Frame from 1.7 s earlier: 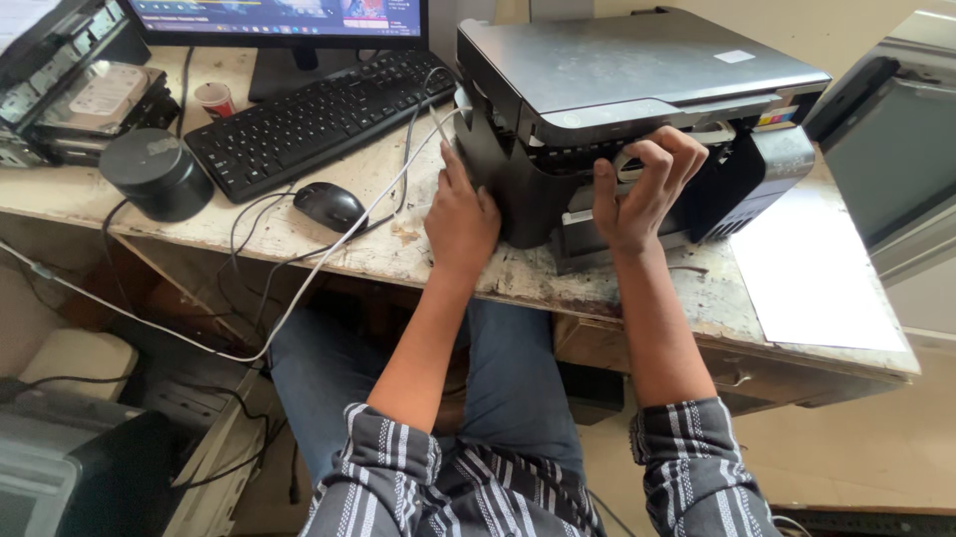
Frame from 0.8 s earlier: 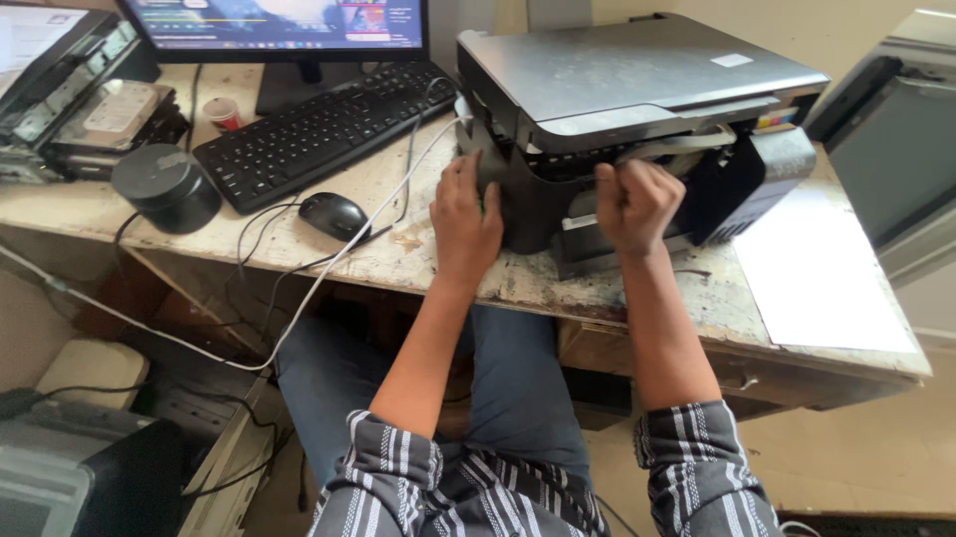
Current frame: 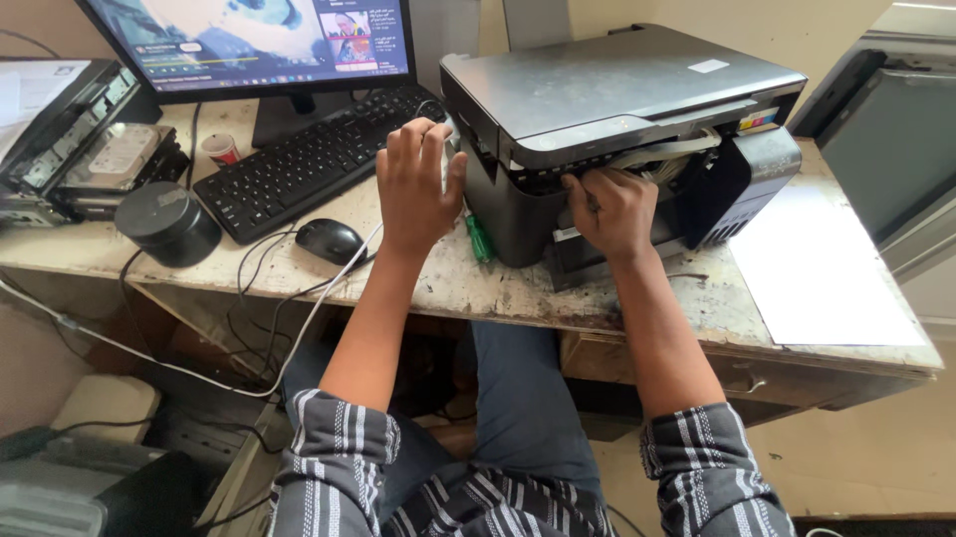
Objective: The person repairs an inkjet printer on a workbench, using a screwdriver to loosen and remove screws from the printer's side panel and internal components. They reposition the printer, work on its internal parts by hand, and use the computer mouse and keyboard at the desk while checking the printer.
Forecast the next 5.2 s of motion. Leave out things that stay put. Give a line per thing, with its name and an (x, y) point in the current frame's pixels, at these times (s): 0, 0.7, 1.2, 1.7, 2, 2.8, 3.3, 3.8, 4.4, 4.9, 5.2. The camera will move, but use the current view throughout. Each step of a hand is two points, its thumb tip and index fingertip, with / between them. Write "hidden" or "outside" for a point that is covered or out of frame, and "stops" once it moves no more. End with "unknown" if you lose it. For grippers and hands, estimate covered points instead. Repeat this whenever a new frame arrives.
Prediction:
black wired computer mouse: (330, 240) (330, 240) (330, 240) (330, 240) (330, 240) (330, 240) (330, 240) (330, 240) (306, 247) (320, 240) (321, 239)
left hand: (463, 154)/(446, 131) (447, 159)/(433, 149) (444, 160)/(434, 150) (446, 157)/(435, 154) (438, 154)/(421, 155) (471, 181)/(454, 154) (476, 179)/(460, 153) (456, 170)/(444, 158) (447, 175)/(431, 161) (454, 181)/(436, 170) (454, 180)/(436, 171)
right hand: (570, 175)/(588, 195) (571, 174)/(592, 196) (562, 176)/(582, 198) (560, 177)/(582, 199) (574, 175)/(598, 204) (567, 173)/(585, 185) (568, 174)/(588, 155) (560, 186)/(574, 194) (275, 255)/(250, 213) (311, 261)/(283, 235) (322, 261)/(287, 236)

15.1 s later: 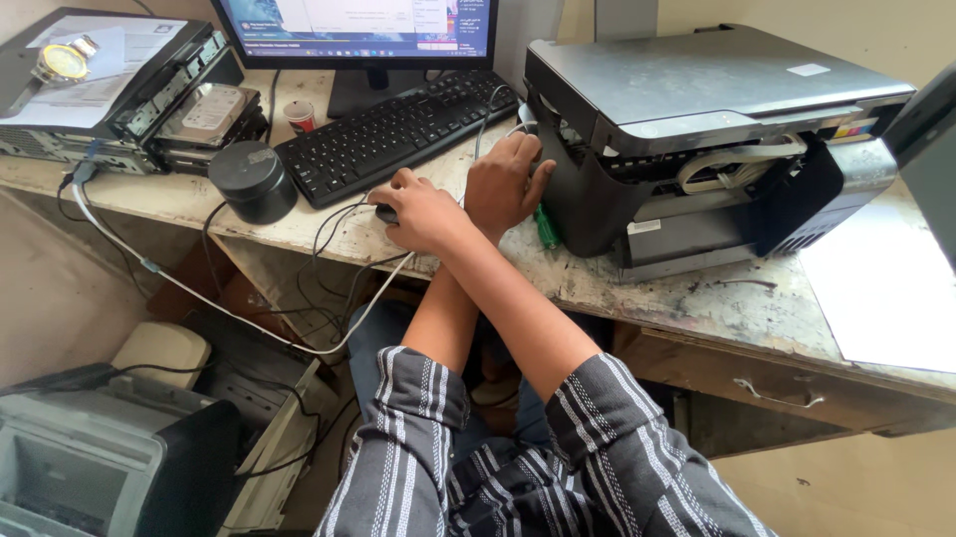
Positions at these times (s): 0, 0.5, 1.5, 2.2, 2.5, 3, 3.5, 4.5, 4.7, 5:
right hand: (395, 231)/(371, 200) (387, 233)/(372, 203) (380, 234)/(369, 199) (368, 229)/(366, 200) (369, 230)/(367, 200) (441, 245)/(428, 233) (634, 151)/(694, 101) (608, 158)/(634, 131) (533, 189)/(544, 168) (432, 241)/(415, 211)

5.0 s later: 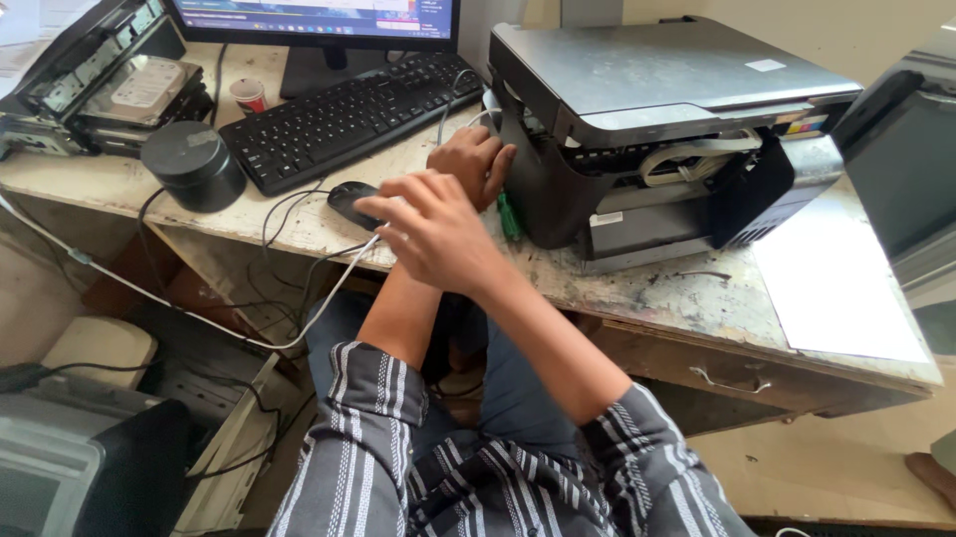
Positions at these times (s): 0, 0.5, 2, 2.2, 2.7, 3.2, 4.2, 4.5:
right hand: (386, 233)/(366, 202) (347, 237)/(330, 190) (527, 125)/(568, 108) (565, 133)/(646, 90) (567, 142)/(622, 103) (362, 199)/(354, 149) (341, 233)/(322, 197) (347, 228)/(322, 198)

